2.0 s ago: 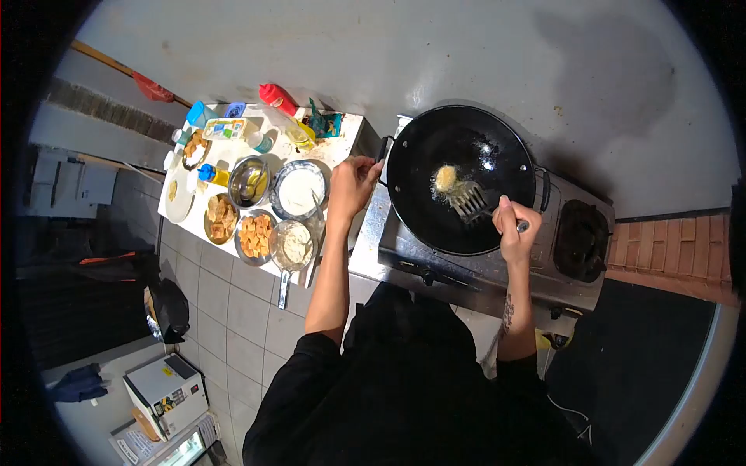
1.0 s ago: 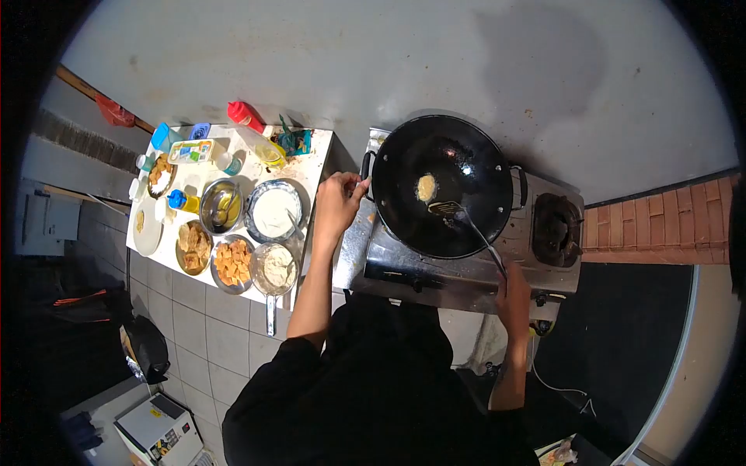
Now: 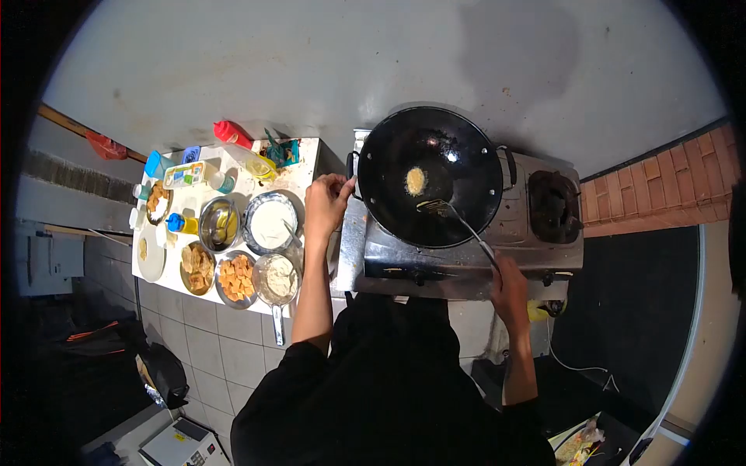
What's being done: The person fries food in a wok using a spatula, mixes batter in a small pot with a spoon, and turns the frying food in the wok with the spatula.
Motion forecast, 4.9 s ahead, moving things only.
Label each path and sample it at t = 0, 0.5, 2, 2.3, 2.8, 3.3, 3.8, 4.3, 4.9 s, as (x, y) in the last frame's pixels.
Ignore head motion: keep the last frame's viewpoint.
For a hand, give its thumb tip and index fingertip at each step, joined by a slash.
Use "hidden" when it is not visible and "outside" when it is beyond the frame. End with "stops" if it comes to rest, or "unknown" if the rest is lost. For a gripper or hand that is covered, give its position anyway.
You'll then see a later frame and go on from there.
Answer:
slotted metal spatula: (465, 226) (473, 238) (483, 213) (485, 212) (489, 209) (506, 192) (498, 212) (486, 194) (478, 185)
oblong golden fritter: (430, 206) (430, 218) (437, 210) (440, 204) (432, 185) stops
right hand: (496, 273)/(497, 253) (507, 279)/(502, 256) (521, 233)/(511, 214) (527, 233)/(515, 216) (533, 239)/(519, 218) (538, 224)/(539, 215) (532, 216)/(527, 216) (500, 182)/(502, 189) (501, 176)/(501, 185)

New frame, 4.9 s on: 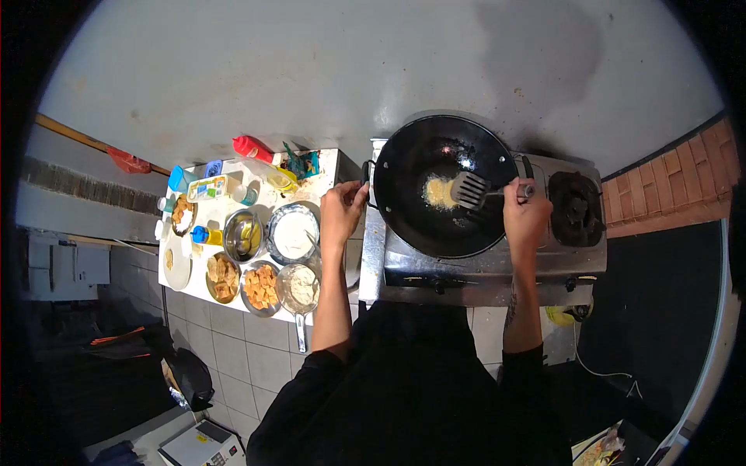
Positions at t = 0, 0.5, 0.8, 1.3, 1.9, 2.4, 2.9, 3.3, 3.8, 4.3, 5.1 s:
slotted metal spatula: (492, 192) (487, 197) (478, 194) (472, 188) (455, 171) (465, 185) (482, 194) (473, 198) (471, 203) (467, 201) (504, 204)
right hand: (515, 181)/(515, 191) (504, 187)/(506, 197) (494, 179)/(498, 192) (483, 160)/(488, 172) (473, 151)/(482, 168) (492, 166)/(494, 185) (520, 182)/(516, 190) (506, 189)/(501, 201) (500, 194)/(499, 207) (484, 198)/(489, 199) (524, 193)/(524, 198)

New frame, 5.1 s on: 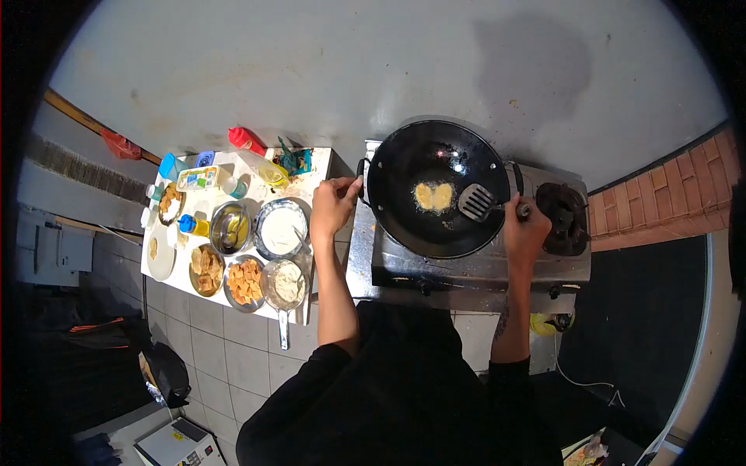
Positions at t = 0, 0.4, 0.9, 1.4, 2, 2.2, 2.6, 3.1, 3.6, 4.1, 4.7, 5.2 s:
slotted metal spatula: (495, 206) (472, 210) (475, 209) (489, 203) (477, 207) (475, 207) (470, 201) (460, 198) (457, 211) (460, 218) (490, 213) (500, 191)
oblong golden fritter: (442, 197) (433, 200) (423, 195) (434, 200) (423, 204) (419, 204) (411, 202) (412, 202) (412, 218) (425, 209) (436, 203) (436, 203)
right hand: (515, 196)/(515, 202) (487, 195)/(491, 209) (509, 198)/(502, 206) (508, 194)/(508, 200) (506, 201)/(500, 208) (504, 206)/(499, 211) (494, 203)/(493, 203) (477, 200)/(481, 199) (469, 216)/(473, 211) (477, 219)/(481, 217) (513, 204)/(510, 213) (506, 189)/(511, 197)

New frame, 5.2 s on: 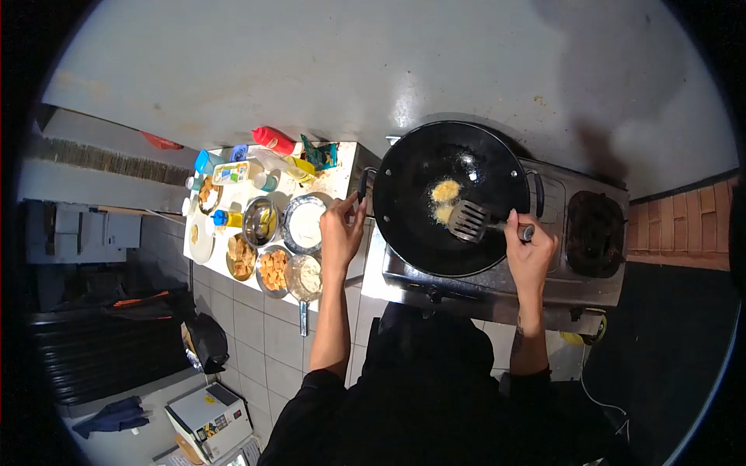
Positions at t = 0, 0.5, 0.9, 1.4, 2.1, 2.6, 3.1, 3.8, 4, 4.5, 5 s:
slotted metal spatula: (491, 226) (504, 214) (499, 226) (482, 238) (516, 237) (525, 268) (522, 254) (495, 265) stops
left hand: (364, 204)/(356, 194) (364, 206)/(356, 193) (363, 210)/(355, 197) (365, 212)/(355, 198) (360, 205)/(354, 197) (360, 192)/(354, 186) (356, 210)/(349, 198) (251, 347)/(251, 337) (254, 367)/(252, 360) (255, 358)/(261, 351) (306, 327)/(305, 317)
right hand: (511, 215)/(516, 225) (515, 210)/(522, 212) (512, 219)/(517, 224) (498, 239)/(500, 240) (538, 284)/(534, 275) (551, 309)/(556, 293) (551, 286)/(556, 267) (324, 342)/(324, 337) (300, 355)/(302, 350) (301, 353)/(301, 345) (326, 298)/(331, 281)

